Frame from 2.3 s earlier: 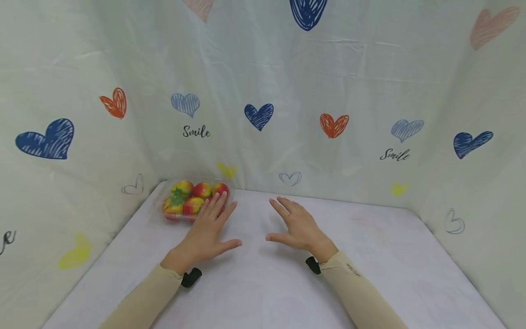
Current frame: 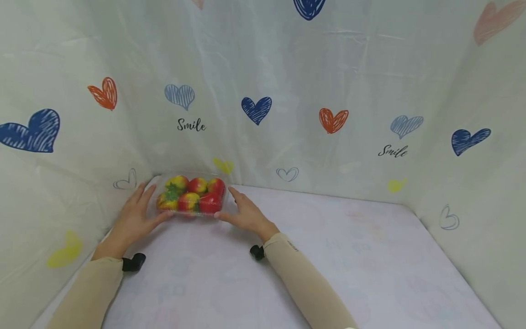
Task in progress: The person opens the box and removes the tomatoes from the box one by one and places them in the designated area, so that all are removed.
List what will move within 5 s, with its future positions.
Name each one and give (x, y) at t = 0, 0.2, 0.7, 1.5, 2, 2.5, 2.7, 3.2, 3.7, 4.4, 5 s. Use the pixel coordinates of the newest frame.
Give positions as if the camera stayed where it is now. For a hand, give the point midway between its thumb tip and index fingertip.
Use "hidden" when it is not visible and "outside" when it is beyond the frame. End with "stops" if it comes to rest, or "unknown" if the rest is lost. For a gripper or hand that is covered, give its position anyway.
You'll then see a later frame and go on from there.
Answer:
clear plastic box of tomatoes: (192, 196) (192, 196) (191, 195) (193, 195) (198, 196) (202, 198) (205, 198) (211, 200) (219, 202) (231, 204) (241, 207)
left hand: (157, 200) (156, 199) (154, 197) (157, 199) (161, 200) (166, 202) (168, 204) (176, 207) (183, 209) (196, 211) (206, 213)
right hand: (218, 202) (215, 202) (214, 201) (216, 199) (221, 201) (227, 203) (229, 204) (237, 207) (245, 208) (258, 212) (268, 216)

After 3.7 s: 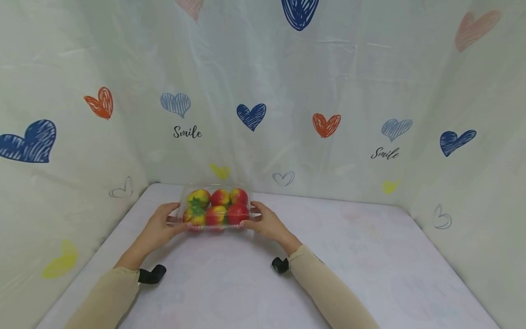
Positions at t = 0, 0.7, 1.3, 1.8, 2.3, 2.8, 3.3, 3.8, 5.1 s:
clear plastic box of tomatoes: (216, 207) (228, 209) (237, 212) (243, 214) (249, 217) (255, 219) (261, 221) (265, 224) (270, 227)
left hand: (180, 216) (193, 217) (203, 219) (209, 222) (215, 224) (220, 227) (226, 230) (230, 232) (235, 236)
right hand: (242, 213) (255, 216) (265, 220) (270, 223) (277, 226) (283, 229) (290, 232) (294, 235) (300, 239)

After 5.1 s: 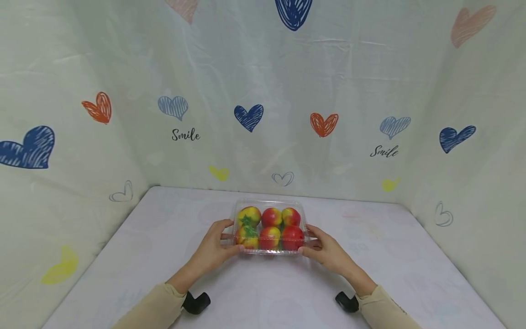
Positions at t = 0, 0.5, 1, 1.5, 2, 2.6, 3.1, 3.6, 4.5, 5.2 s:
right hand: (300, 239) (300, 239) (300, 243) (298, 239) (279, 240) (255, 241) (243, 241) (241, 244) stops

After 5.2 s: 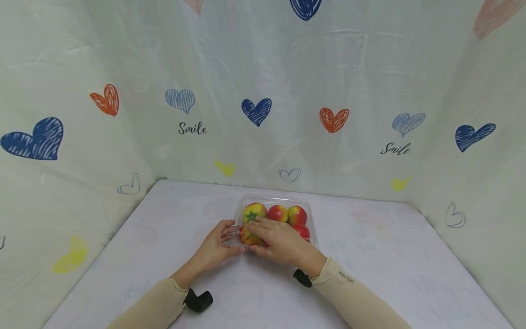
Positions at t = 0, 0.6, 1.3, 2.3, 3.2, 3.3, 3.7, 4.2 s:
right hand: (244, 242) (244, 240) (242, 240) (241, 240) (245, 239) (245, 240) (247, 242) (259, 242)

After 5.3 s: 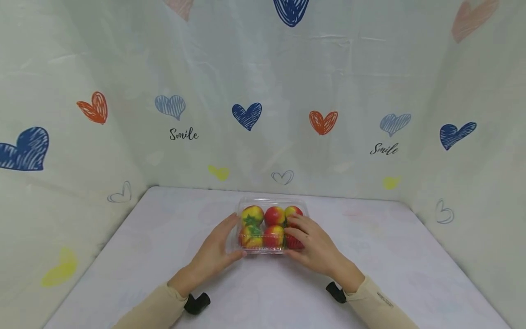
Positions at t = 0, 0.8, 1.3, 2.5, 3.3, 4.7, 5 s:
left hand: (240, 238) (261, 241) (272, 242) (295, 241) (302, 238) stops
right hand: (283, 245) (303, 234) stops

